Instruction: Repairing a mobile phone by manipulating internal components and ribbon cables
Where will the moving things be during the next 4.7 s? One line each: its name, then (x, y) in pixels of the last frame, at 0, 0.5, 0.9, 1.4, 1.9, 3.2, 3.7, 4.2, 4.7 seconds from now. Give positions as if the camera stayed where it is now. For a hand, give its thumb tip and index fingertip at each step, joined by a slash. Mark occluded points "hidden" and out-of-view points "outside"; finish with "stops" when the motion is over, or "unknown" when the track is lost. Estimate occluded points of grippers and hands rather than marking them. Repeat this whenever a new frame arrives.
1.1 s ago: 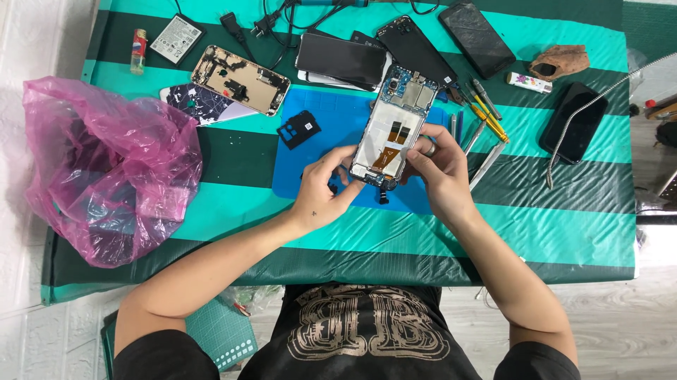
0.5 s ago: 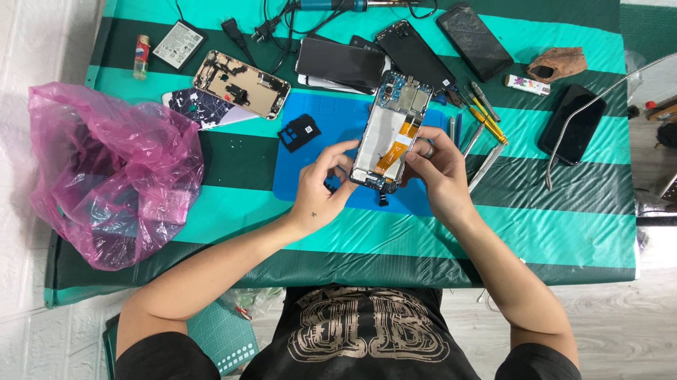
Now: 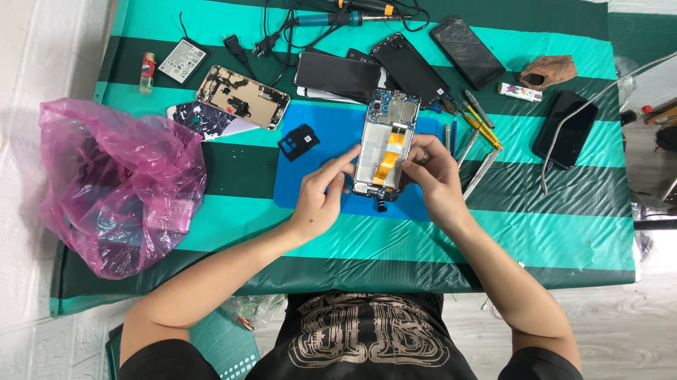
opened phone with orange ribbon cable: (385, 145) (381, 144) (378, 150) (366, 164) (357, 178) (350, 176) (347, 166) (349, 161) (351, 156)
left hand: (340, 173)/(358, 147) (375, 203)/(351, 139) (370, 198)/(349, 142) (361, 181)/(357, 160) (358, 168)/(353, 164) (351, 156)/(345, 164) (345, 166)/(342, 150) (346, 174)/(344, 147) (348, 170)/(340, 137)
right hand: (404, 161)/(401, 143) (395, 172)/(397, 149) (395, 171)/(393, 154) (385, 181)/(382, 167) (380, 190)/(371, 171) (380, 188)/(370, 169) (386, 191)/(370, 167) (387, 181)/(375, 166) (393, 168)/(384, 160)

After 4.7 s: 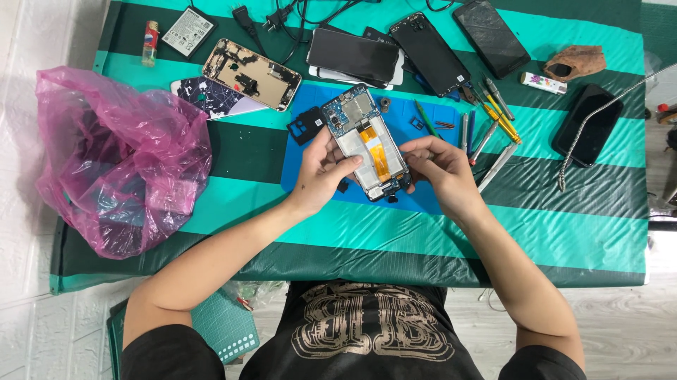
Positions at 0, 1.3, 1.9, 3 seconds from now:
opened phone with orange ribbon cable: (365, 142) (389, 152) (360, 153) (338, 129)
black precision screwdriver: (392, 197) (392, 197) (392, 197) (384, 178)
left hand: (362, 158)/(354, 122) (341, 144)/(375, 149) (340, 125)/(357, 135) (309, 111)/(333, 114)
right hand: (409, 158)/(400, 148) (442, 134)/(434, 120) (428, 139)/(423, 133) (366, 190)/(371, 183)

